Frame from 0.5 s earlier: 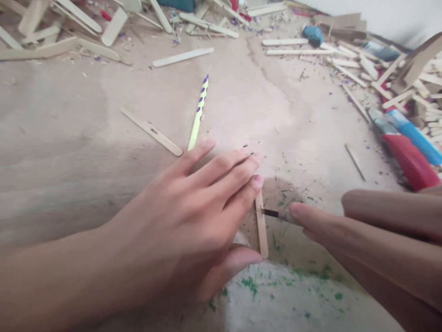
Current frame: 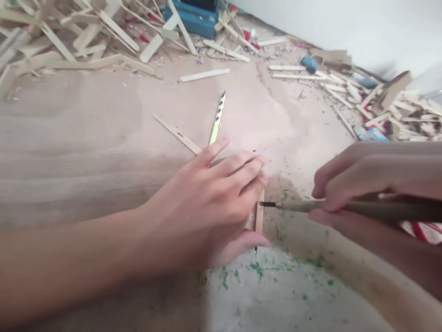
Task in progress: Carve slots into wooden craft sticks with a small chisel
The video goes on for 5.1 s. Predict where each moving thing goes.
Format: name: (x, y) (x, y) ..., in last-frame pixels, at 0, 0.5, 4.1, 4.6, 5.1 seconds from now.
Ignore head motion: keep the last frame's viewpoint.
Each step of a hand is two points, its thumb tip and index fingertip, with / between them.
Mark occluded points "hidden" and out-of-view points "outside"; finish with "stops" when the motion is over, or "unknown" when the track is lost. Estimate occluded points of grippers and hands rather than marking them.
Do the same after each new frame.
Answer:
wooden craft stick: (260, 210) (253, 175) (250, 172) stops
small wooden-handled chisel: hidden hidden hidden (317, 144) (339, 143)
left hand: (272, 232)/(264, 177) (253, 177)/(243, 157) (243, 214)/(252, 183) (241, 217)/(251, 184) (243, 213)/(253, 182)

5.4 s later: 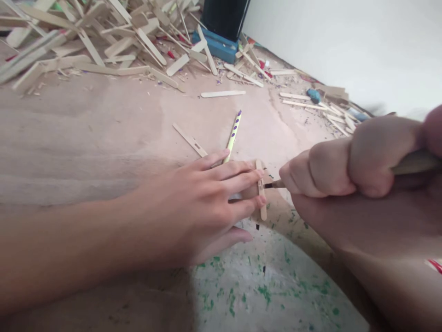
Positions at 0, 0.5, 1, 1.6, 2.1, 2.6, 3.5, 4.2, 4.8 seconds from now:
small wooden-handled chisel: (359, 172) (351, 176) (379, 169) (356, 164) (347, 165) (347, 167) (383, 175) (355, 170) (358, 178)

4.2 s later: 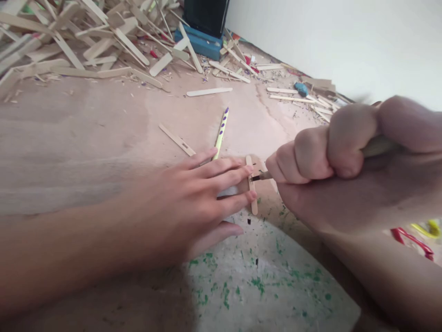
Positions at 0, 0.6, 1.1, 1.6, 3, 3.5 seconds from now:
wooden craft stick: (251, 184) (252, 186) (252, 186) (251, 185) (253, 185) (239, 191)
small wooden-handled chisel: (328, 160) (329, 167) (364, 166) (330, 163) hidden (338, 155)
left hand: (244, 226)/(254, 196) (242, 227)/(252, 198) (244, 228)/(252, 197) (243, 227)/(253, 197) (244, 228)/(253, 196) (224, 203)/(243, 199)

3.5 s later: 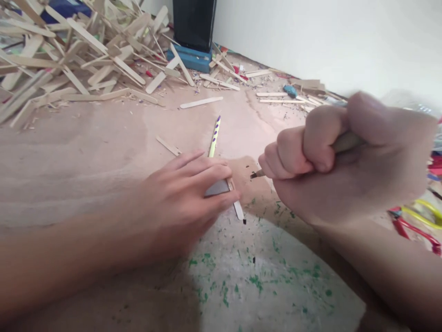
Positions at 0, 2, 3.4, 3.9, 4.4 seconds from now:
wooden craft stick: (233, 192) (237, 197) (236, 198) stops
small wooden-handled chisel: (311, 154) (302, 165) (317, 164) (342, 159) (298, 173)
left hand: (218, 204)/(238, 200) (213, 199)/(217, 213) (215, 200)/(220, 212) (217, 202)/(217, 217) (216, 203)/(220, 217)
right hand: (296, 78)/(355, 148) (273, 123)/(330, 165) (299, 120)/(327, 160) (333, 142)/(361, 166) (303, 128)/(347, 178)

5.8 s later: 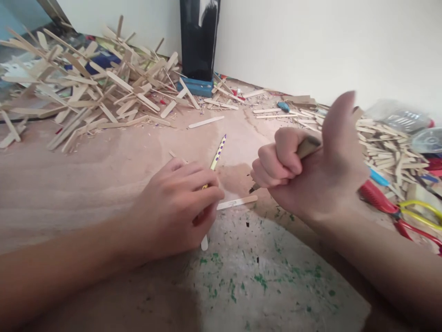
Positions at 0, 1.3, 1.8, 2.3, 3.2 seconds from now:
small wooden-handled chisel: (290, 159) (259, 189) (264, 197) (269, 204) (278, 170)
left hand: (212, 196)/(216, 207) (223, 197)/(215, 212) (218, 199)/(212, 213) (219, 198)/(210, 214) (220, 196)/(213, 211)
right hand: (319, 72)/(306, 170) (248, 149)/(292, 192) unknown

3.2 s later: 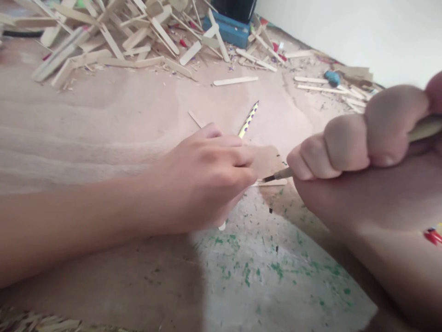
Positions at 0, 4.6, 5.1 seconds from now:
small wooden-handled chisel: (356, 151) (339, 173) (348, 175)
left hand: (250, 176)/(235, 191) (243, 179)/(228, 197) (241, 180)/(229, 198)

